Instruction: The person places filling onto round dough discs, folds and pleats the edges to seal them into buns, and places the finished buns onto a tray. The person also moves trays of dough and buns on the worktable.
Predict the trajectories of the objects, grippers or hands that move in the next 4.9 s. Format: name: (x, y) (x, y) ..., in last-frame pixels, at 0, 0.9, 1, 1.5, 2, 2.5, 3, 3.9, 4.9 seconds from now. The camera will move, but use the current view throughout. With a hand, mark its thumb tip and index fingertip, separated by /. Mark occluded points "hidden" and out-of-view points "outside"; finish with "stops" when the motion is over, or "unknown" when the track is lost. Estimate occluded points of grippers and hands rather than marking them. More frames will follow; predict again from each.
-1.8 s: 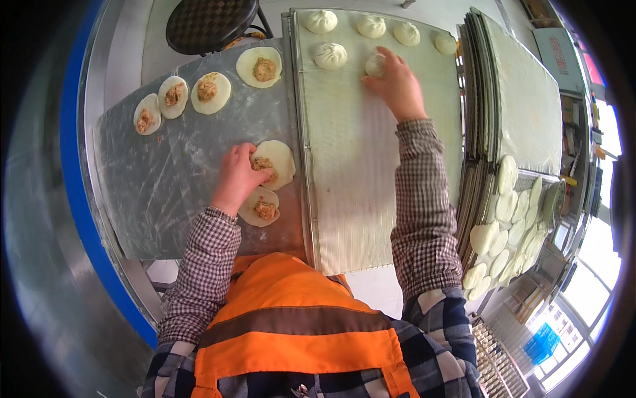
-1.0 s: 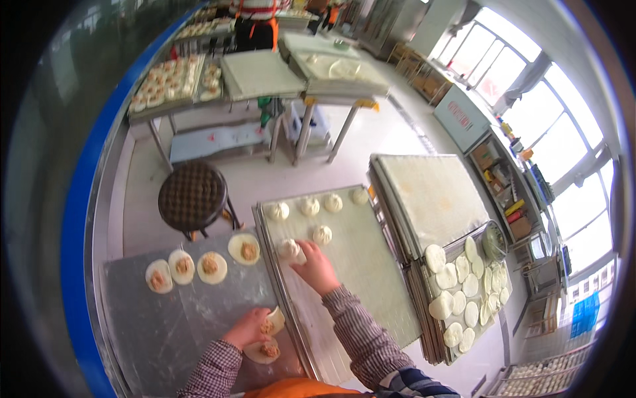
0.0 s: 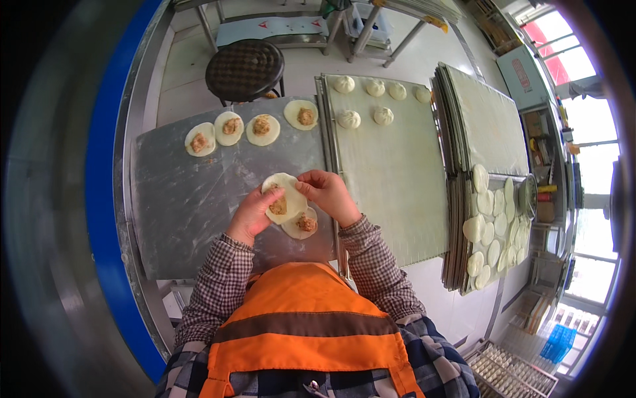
dough wrapper with filling: (282, 197) (270, 218) (270, 219) (268, 217) (270, 216) (274, 217) (275, 217) (282, 212) (281, 208)
left hand: (279, 187)/(288, 182) (272, 205)/(276, 198) (273, 207)/(278, 199) (270, 207)/(277, 197) (273, 203)/(279, 194) (278, 211)/(285, 199) (281, 217)/(288, 203) (279, 211)/(286, 206) (281, 200)/(291, 195)
right hand: (299, 184)/(300, 182) (283, 208)/(283, 199) (283, 212)/(283, 199) (286, 211)/(287, 203) (288, 206)/(289, 201) (288, 210)/(289, 203) (290, 212)/(291, 204) (291, 213)/(290, 205) (291, 207)/(292, 201)

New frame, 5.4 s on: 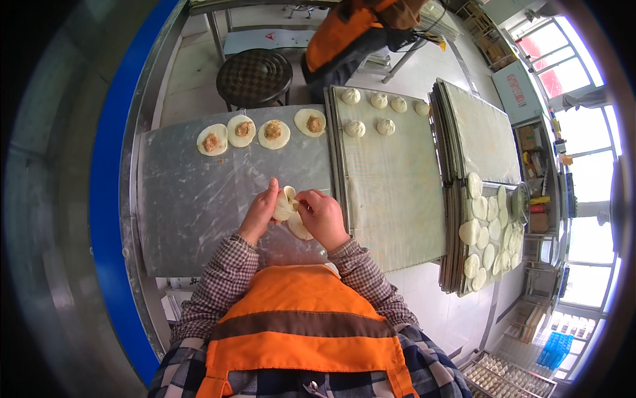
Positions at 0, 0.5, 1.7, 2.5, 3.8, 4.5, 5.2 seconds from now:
dough wrapper with filling: (285, 205) (285, 209) (296, 211) (410, 146) (407, 131) stops
dough wrapper with filling: (301, 226) (301, 226) (301, 226) (301, 226) (312, 224) (276, 229) (281, 234)
left hand: (274, 179)/(289, 198) (279, 184)/(291, 199) (286, 181)/(304, 194) (354, 161)/(352, 157) (316, 232)/(308, 213) (268, 222)/(277, 209) (287, 234)/(288, 216)
right hand: (297, 203)/(299, 195) (295, 206)/(295, 200) (301, 214)/(303, 202) (396, 158)/(405, 143) (331, 235)/(333, 227) (293, 220)/(297, 219) (295, 229)/(295, 215)

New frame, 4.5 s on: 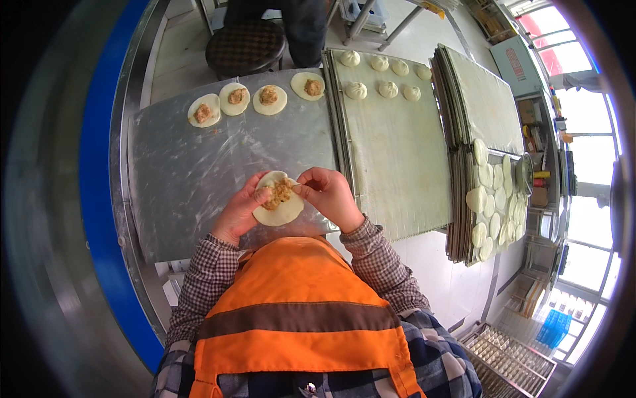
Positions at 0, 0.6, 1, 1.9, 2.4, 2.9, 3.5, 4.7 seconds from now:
dough wrapper with filling: (277, 198) (283, 203) (285, 209) (286, 197) (280, 193) (281, 194) (281, 192) (277, 186)
left hand: (268, 191)/(277, 176) (289, 203)/(289, 184) (291, 206)/(292, 187) (288, 200)/(292, 181) (285, 197)/(288, 177) (287, 196)/(290, 180) (279, 182)/(289, 175) (259, 163)/(281, 171)
right hand: (296, 187)/(300, 186) (298, 197)/(297, 182) (301, 198)/(299, 191) (300, 196)/(302, 187) (298, 192)/(299, 184) (296, 193)/(295, 184) (293, 188)/(294, 181) (288, 185)/(290, 175)

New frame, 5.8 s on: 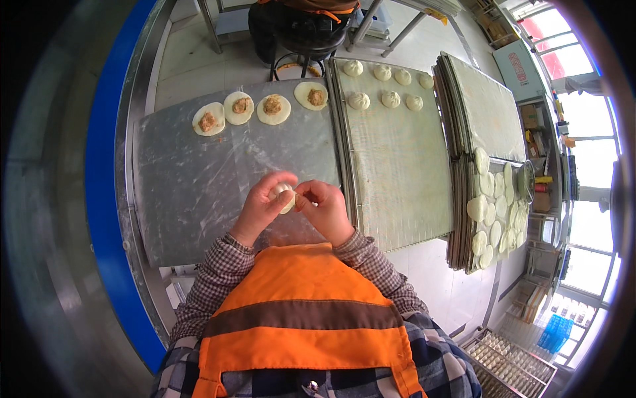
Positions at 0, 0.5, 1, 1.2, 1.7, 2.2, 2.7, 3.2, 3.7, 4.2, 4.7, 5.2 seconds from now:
dough wrapper with filling: (284, 198) (298, 200) (393, 166) (439, 116) (433, 104) stops
dough wrapper with filling: (312, 96) (312, 96) (312, 96) (312, 96) (295, 102) (299, 115) (263, 182) (233, 210) (226, 219) (238, 219) (232, 218) (233, 211)
left hand: (282, 176)/(291, 182) (292, 166)/(307, 189) (380, 135)/(393, 149) (345, 106)/(338, 96) (297, 106)/(290, 90) (301, 119)/(298, 105) (273, 183)/(266, 167) (242, 209)/(244, 194) (227, 217)/(238, 198) (244, 225)/(252, 203) (240, 221)/(248, 211) (239, 214)/(244, 205)
right hand: (294, 199)/(296, 191) (309, 207)/(308, 191) (388, 174)/(400, 150) (429, 122)/(437, 110) (431, 125)/(439, 113) (372, 150)/(375, 138) (279, 178)/(280, 172) (245, 201)/(247, 192) (241, 206)/(245, 202) (251, 212)/(252, 209) (246, 214)/(247, 209) (249, 210)/(247, 204)

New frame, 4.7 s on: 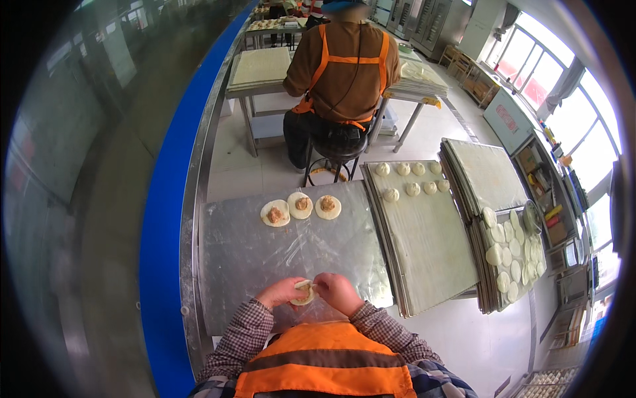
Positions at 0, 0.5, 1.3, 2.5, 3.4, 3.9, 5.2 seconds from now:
dough wrapper with filling: (302, 292) (303, 286) (328, 278) (328, 271) (336, 271) (342, 268) (398, 214)
left hand: (309, 295)/(313, 288) (308, 289)/(311, 283) (326, 278)/(330, 271) (317, 250)/(328, 266) (333, 249)/(341, 262) (330, 243)/(346, 261) (267, 226)/(255, 220)
right hand: (316, 286)/(316, 284) (317, 284)/(316, 279) (338, 274)/(335, 271) (339, 270)/(340, 264) (346, 269)/(346, 264) (350, 273)/(349, 261) (408, 243)/(412, 230)

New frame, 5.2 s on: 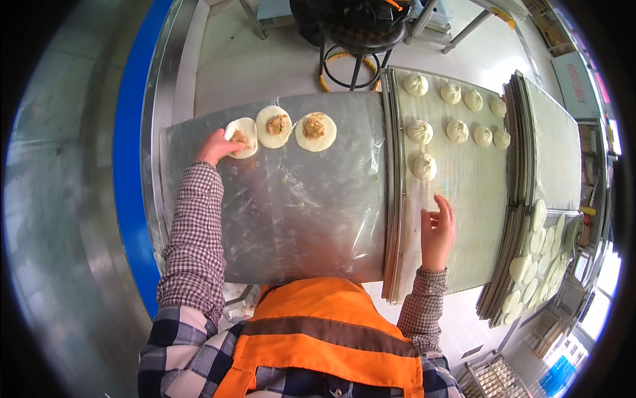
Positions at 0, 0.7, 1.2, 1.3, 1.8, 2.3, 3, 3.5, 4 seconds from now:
dough wrapper with filling: (241, 138) (196, 227) (191, 254) (193, 254) (208, 249) (218, 252) (232, 246) (245, 242) (259, 240)
left hand: (242, 145)/(230, 135) (201, 220)/(215, 196) (209, 242)/(216, 223) (211, 243)/(219, 225) (221, 237)/(230, 221) (235, 236)/(243, 227) (237, 233)/(246, 219) (255, 227)/(262, 216) (264, 229)/(274, 216)
right hand: (424, 211)/(436, 195) (223, 202)/(227, 202) (214, 233)/(215, 226) (219, 232)/(220, 226) (236, 233)/(238, 226) (243, 239)/(245, 234) (248, 239)/(249, 234) (266, 239)/(268, 233) (277, 236)/(278, 232)

